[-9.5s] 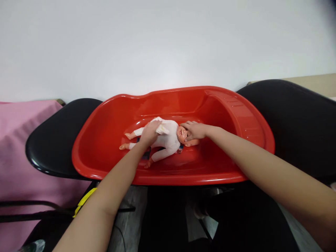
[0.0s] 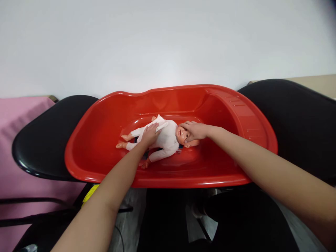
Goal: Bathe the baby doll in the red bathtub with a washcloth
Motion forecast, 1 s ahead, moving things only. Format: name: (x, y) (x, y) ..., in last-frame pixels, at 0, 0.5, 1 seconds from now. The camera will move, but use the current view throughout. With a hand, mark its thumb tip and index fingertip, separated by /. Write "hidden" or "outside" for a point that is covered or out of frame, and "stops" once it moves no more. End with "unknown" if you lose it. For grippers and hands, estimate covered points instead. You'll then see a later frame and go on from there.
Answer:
white washcloth: (159, 125) (142, 128) (170, 128)
left hand: (160, 130)/(159, 124) (146, 125)/(146, 124) (173, 131)/(175, 125)

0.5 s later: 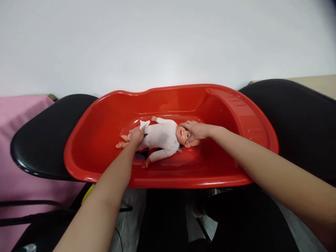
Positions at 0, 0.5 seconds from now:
white washcloth: (142, 127) (170, 128)
left hand: (146, 124)/(146, 124) (173, 130)/(175, 125)

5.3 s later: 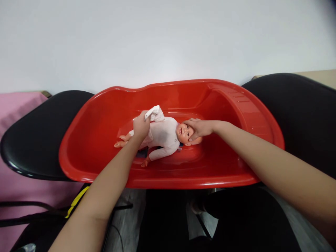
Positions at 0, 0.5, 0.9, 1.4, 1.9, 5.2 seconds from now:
baby doll with white body: (162, 134) (162, 135) (163, 138) (162, 137) (163, 136) (157, 118)
white washcloth: (153, 113) (157, 115) (181, 128) (183, 121) (206, 98) (166, 126)
left hand: (149, 115)/(151, 113) (151, 113)/(152, 113) (174, 128)/(175, 128) (175, 127)/(173, 122) (170, 135)/(171, 127) (155, 119)/(154, 114)
right hand: (189, 144)/(181, 125) (189, 142)/(181, 126) (181, 140)/(172, 121) (184, 123)/(178, 122) (212, 97)/(206, 95) (169, 136)/(165, 136)

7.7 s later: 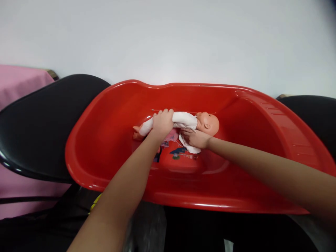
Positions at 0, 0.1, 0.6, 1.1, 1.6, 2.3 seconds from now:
white washcloth: (189, 142) (192, 145) (175, 146) (179, 139) (182, 131) (204, 130)
right hand: (188, 139)/(182, 140) (191, 143)/(187, 142) (175, 155)/(173, 157) unknown

